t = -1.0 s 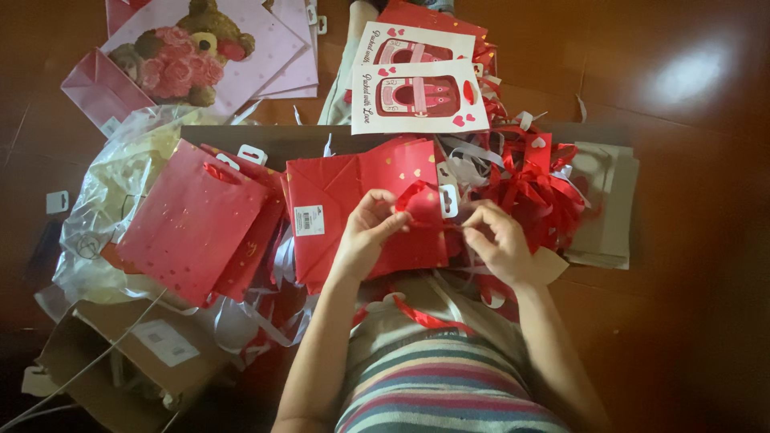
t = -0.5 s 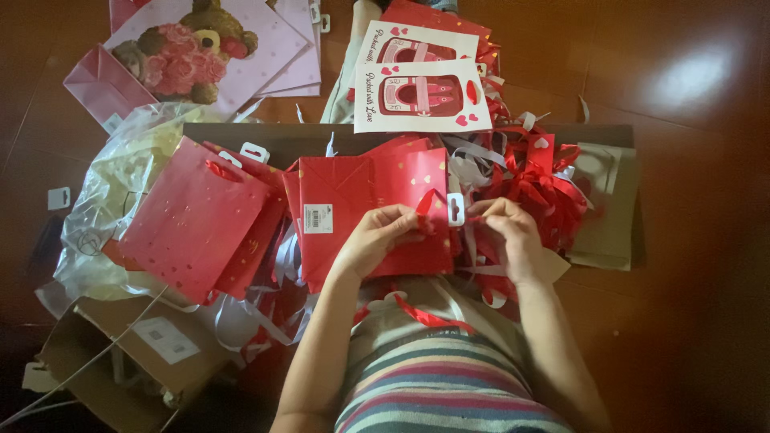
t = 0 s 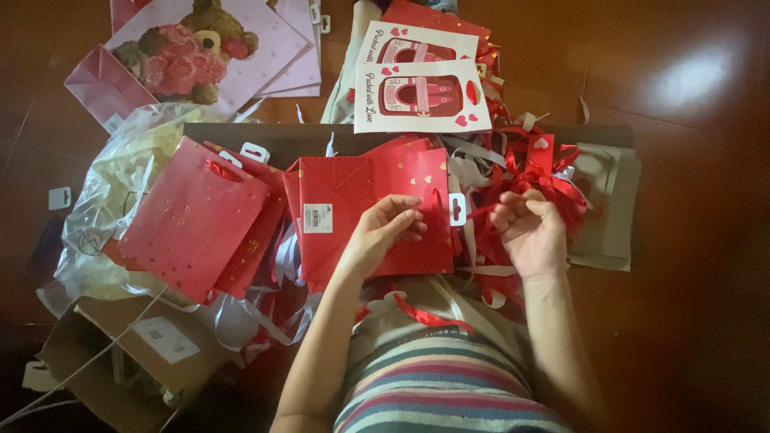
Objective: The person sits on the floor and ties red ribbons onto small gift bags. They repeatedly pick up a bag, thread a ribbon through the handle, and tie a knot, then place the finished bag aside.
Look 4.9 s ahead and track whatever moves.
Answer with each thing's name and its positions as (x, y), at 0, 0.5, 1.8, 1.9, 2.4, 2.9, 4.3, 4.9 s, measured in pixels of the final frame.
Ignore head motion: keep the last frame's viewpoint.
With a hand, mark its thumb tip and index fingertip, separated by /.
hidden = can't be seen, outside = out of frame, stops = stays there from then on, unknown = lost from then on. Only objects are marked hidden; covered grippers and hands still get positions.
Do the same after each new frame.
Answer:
small red gift bag with gold hearts: (374, 213) (371, 211) (384, 37) stops
red satin ribbon: hidden hidden hidden hidden hidden (474, 204) (425, 218) (423, 220)
left hand: (410, 212)/(419, 204) (403, 214)/(405, 210) (458, 225)/(431, 190) (463, 227)/(434, 188) (431, 222)/(425, 189) (432, 219)/(425, 184) (395, 173)/(404, 165) (348, 159)/(364, 159)
right hand: (535, 201)/(529, 194) (453, 221)/(453, 221) (495, 134)/(484, 128) (492, 144)/(482, 141) (487, 179)/(485, 170) (483, 182)/(482, 174) (452, 263)/(445, 229) (488, 261)/(485, 250)

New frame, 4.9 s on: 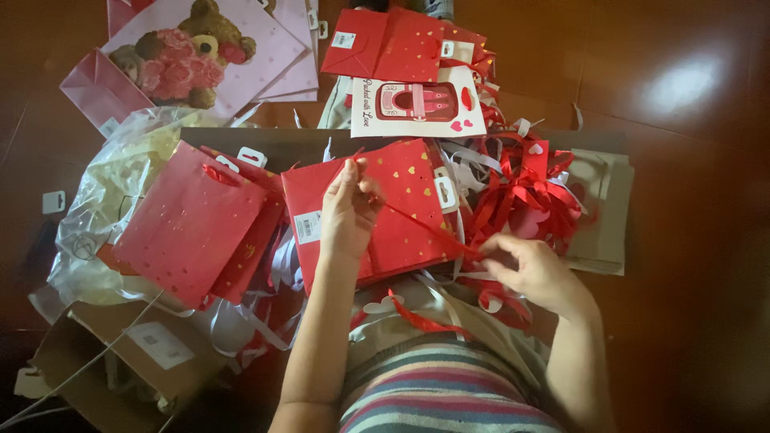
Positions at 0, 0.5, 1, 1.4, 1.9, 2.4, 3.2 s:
red satin ribbon: (421, 225) (420, 228) (416, 236) (414, 232) (413, 223) (413, 215) (408, 207)
left hand: (347, 164)/(363, 165) (369, 168)/(386, 172) (410, 183)/(411, 194) (405, 180)/(406, 191) (401, 179)/(407, 189) stops
right hand: (486, 265)/(482, 255) (500, 221)/(488, 225) (453, 201)/(449, 177) (442, 185)/(432, 174) (442, 185)/(422, 174) (424, 176)/(412, 170) (432, 171)/(426, 163)

